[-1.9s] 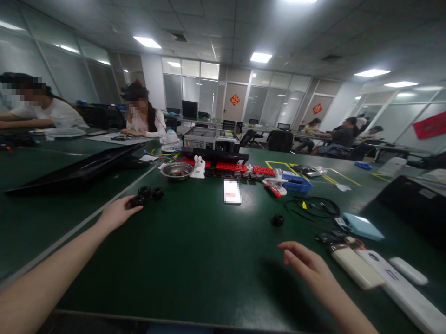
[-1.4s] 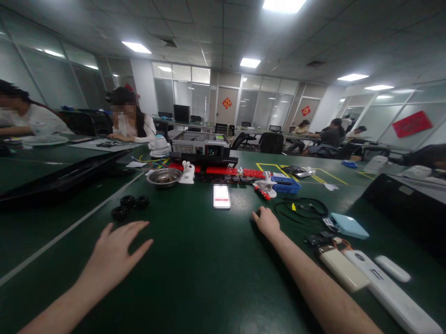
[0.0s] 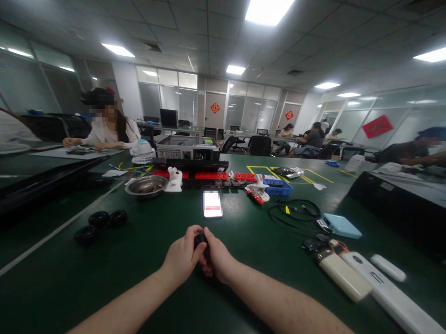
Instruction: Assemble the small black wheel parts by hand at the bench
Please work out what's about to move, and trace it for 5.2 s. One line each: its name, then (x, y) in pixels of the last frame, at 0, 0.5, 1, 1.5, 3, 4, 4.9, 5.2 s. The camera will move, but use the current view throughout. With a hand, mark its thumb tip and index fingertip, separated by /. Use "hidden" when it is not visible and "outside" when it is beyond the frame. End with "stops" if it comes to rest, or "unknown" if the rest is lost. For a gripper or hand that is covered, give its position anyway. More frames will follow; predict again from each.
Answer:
small black toy wheel: (201, 241) (201, 245) (209, 254) (209, 249) (207, 248) (209, 250) stops
left hand: (205, 240)/(202, 234) (196, 231)/(202, 241) (205, 240)/(211, 255) (214, 259)/(214, 243) (210, 246)/(211, 242) (210, 241)/(212, 245) (213, 247)/(213, 250) (213, 259)/(213, 240)
right hand: (207, 230)/(200, 247) (200, 251)/(202, 233) (210, 264)/(209, 248) (218, 238)/(216, 252) (212, 256)/(216, 239) (213, 260)/(214, 235) (218, 262)/(215, 236) (220, 242)/(219, 249)

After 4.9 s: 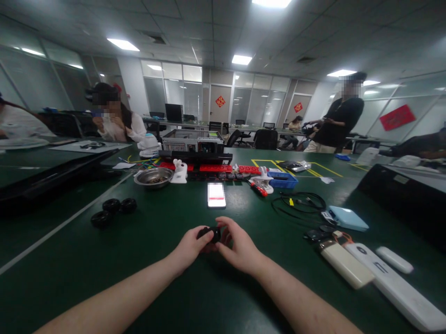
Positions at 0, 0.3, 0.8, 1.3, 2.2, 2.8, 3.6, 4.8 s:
left hand: (215, 230)/(215, 235) (215, 241)/(215, 225) (215, 235)/(215, 229) (217, 244)/(216, 231) (216, 241)/(215, 231) (216, 245)/(216, 235) (217, 240)/(215, 233) (215, 243)/(214, 227)
right hand: (220, 245)/(217, 221) (221, 227)/(221, 233) (216, 244)/(216, 225) (216, 236)/(220, 241) (217, 234)/(219, 240) (219, 229)/(219, 239) (218, 233)/(218, 228) (217, 235)/(216, 241)

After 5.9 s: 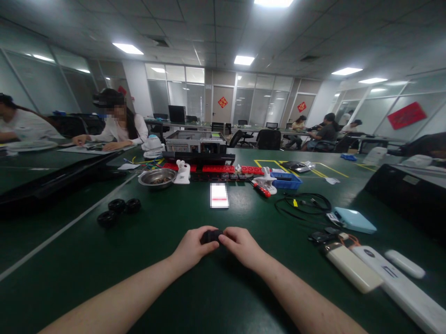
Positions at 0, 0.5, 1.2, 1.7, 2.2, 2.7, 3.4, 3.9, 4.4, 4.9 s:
left hand: (219, 242)/(219, 232) (218, 237)/(217, 227) (215, 229)/(215, 238) (218, 244)/(220, 227) (218, 234)/(218, 229) (217, 241)/(219, 224) (217, 242)/(219, 224) (216, 231)/(217, 230) (217, 244)/(219, 226) (217, 232)/(219, 237)
right hand: (219, 237)/(223, 244) (225, 229)/(221, 223) (219, 246)/(217, 227) (224, 227)/(226, 243) (219, 243)/(218, 225) (224, 228)/(226, 244) (227, 223)/(223, 236) (220, 238)/(219, 234) (226, 224)/(225, 240) (221, 244)/(217, 229)

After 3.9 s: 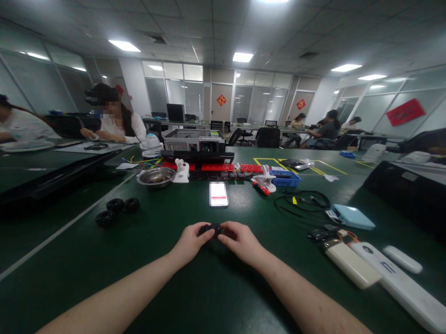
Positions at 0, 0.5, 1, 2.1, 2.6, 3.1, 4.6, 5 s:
left hand: (215, 230)/(216, 229) (216, 243)/(218, 224) (215, 230)/(218, 235) (216, 235)/(216, 225) (216, 236)/(217, 228) (216, 237)/(217, 223) (218, 236)/(219, 228) (218, 243)/(219, 224)
right hand: (219, 237)/(218, 233) (225, 223)/(224, 239) (220, 243)/(216, 228) (222, 229)/(220, 225) (220, 235)/(220, 238) (225, 222)/(221, 234) (220, 242)/(219, 226) (222, 228)/(226, 240)

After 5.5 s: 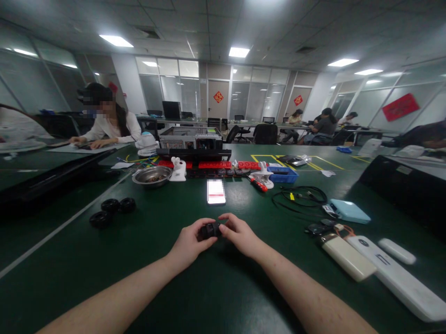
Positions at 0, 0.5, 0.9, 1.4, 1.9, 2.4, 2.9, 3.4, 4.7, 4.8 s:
right hand: (220, 227)/(218, 224) (217, 234)/(217, 231) (217, 237)/(215, 218) (218, 234)/(216, 227) (221, 223)/(223, 237) (215, 238)/(218, 226) (218, 229)/(221, 236) (221, 222)/(221, 236) (217, 231)/(219, 233) (217, 236)/(217, 228)

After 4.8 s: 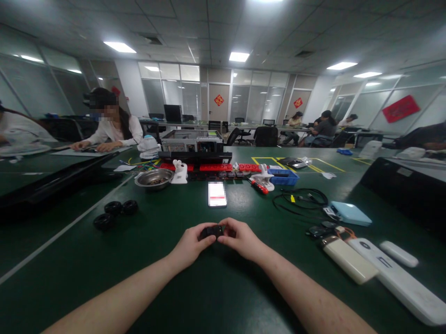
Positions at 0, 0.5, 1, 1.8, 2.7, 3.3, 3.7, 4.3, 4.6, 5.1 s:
left hand: (215, 236)/(218, 226) (217, 245)/(220, 227) (214, 231)/(217, 225) (213, 227)/(218, 229) (214, 234)/(216, 226) (215, 242)/(217, 224) (214, 232)/(216, 225) (217, 246)/(220, 228) (216, 235)/(218, 225) (217, 244)/(219, 226)
right hand: (219, 239)/(218, 230) (222, 225)/(221, 239) (216, 242)/(216, 228) (219, 241)/(216, 228) (219, 241)/(215, 232) (220, 229)/(223, 242) (218, 242)/(214, 231) (220, 227)/(223, 243) (218, 240)/(217, 233) (219, 227)/(223, 241)

